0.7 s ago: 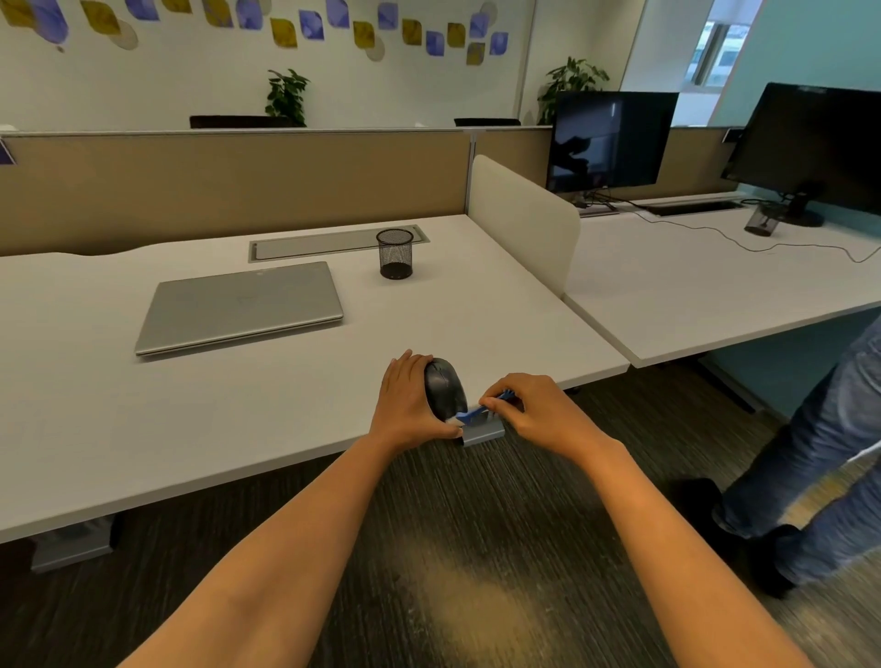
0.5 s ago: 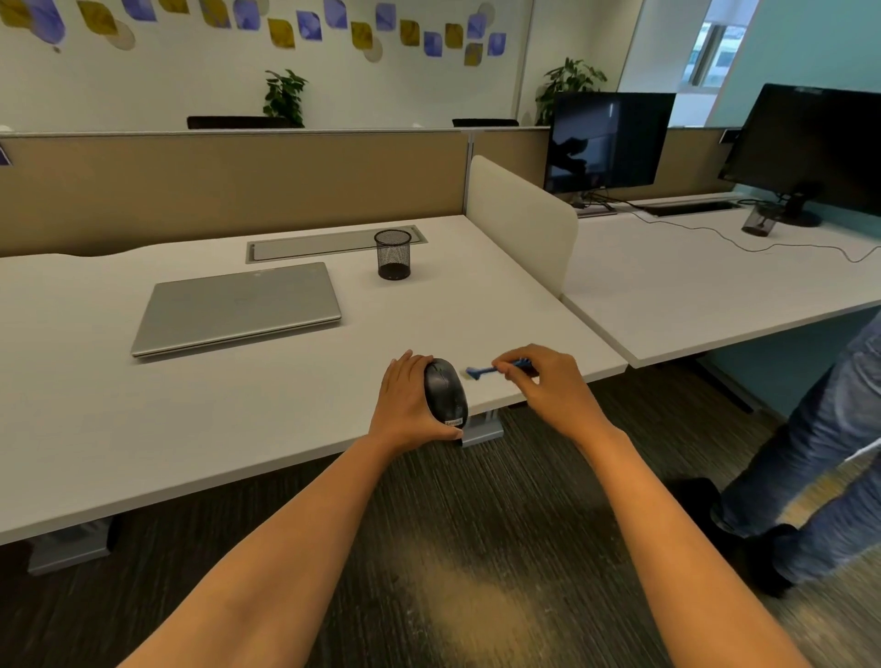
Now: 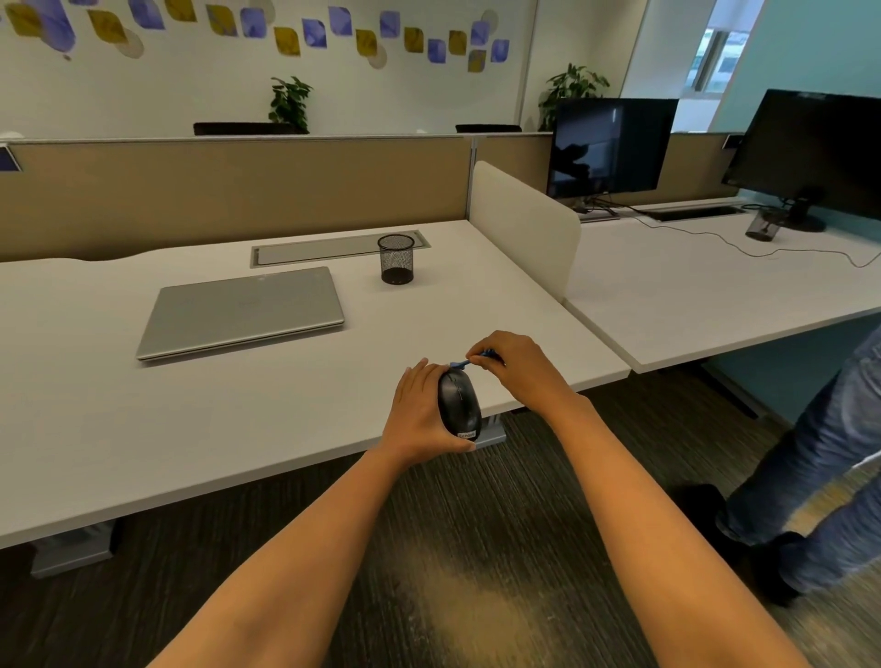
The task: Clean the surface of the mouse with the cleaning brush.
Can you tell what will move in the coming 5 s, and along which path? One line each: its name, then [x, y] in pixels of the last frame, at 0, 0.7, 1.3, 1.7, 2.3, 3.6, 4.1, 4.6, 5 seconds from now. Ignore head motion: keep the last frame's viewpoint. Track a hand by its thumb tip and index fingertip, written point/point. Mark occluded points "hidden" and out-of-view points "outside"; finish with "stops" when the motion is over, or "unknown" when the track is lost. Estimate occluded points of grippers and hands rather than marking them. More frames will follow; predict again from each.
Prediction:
black computer mouse: [458, 404] [437, 379] [434, 377] [442, 382] [443, 390] [454, 404] [453, 408] [445, 398] [426, 375]
small blue cleaning brush: [471, 361] [479, 401] [483, 407] [479, 403] [474, 371] [488, 353] [476, 354] [483, 352] [476, 396]
left hand: [478, 439]/[450, 365] [458, 416]/[425, 351] [458, 413]/[423, 351] [464, 421]/[431, 356] [464, 426]/[432, 358] [473, 444]/[442, 360] [473, 451]/[445, 364] [467, 439]/[435, 361] [451, 410]/[415, 346]
right hand: [476, 355]/[470, 352] [490, 398]/[481, 392] [490, 404]/[481, 397] [485, 393]/[479, 390] [483, 366]/[476, 360] [496, 339]/[492, 348] [487, 341]/[482, 352] [491, 340]/[489, 345] [481, 389]/[474, 383]

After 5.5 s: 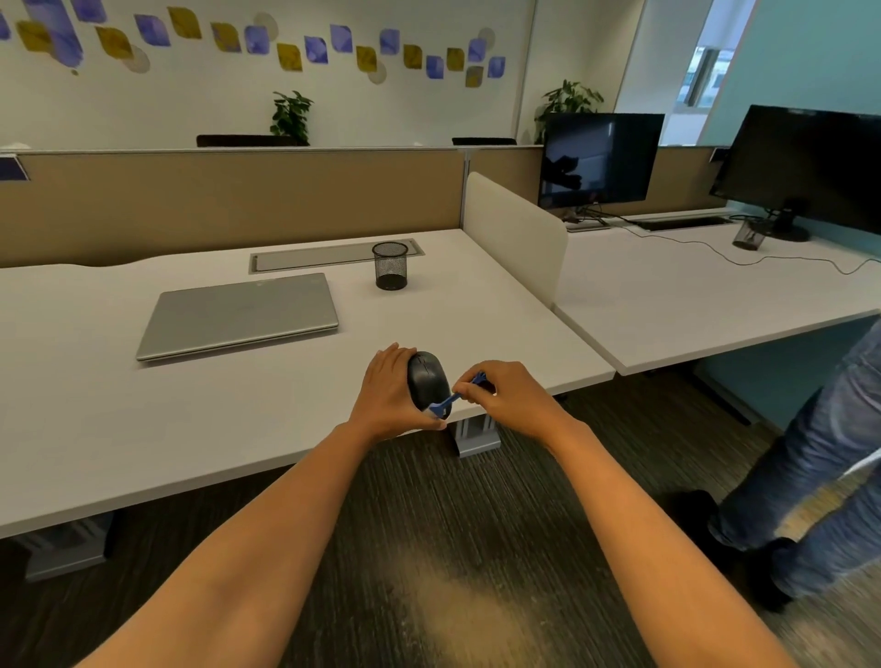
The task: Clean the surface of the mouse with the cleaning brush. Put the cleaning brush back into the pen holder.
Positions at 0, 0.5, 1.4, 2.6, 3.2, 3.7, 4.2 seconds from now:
black computer mouse: [428, 383] [436, 382] [424, 366] [384, 313] stops
small blue cleaning brush: [456, 395] [464, 389] [475, 308] [400, 246] [395, 241] [397, 237] [406, 227]
left hand: [448, 420]/[419, 353] [458, 419]/[425, 354] [446, 394]/[416, 342] [394, 324]/[382, 302] [395, 327]/[381, 304] [389, 306]/[379, 303] [364, 276]/[362, 271]
right hand: [459, 384]/[456, 381] [468, 378]/[465, 379] [491, 308]/[480, 310] [409, 247]/[405, 251] [403, 242]/[399, 246] [405, 237]/[401, 242] [410, 223]/[412, 231]

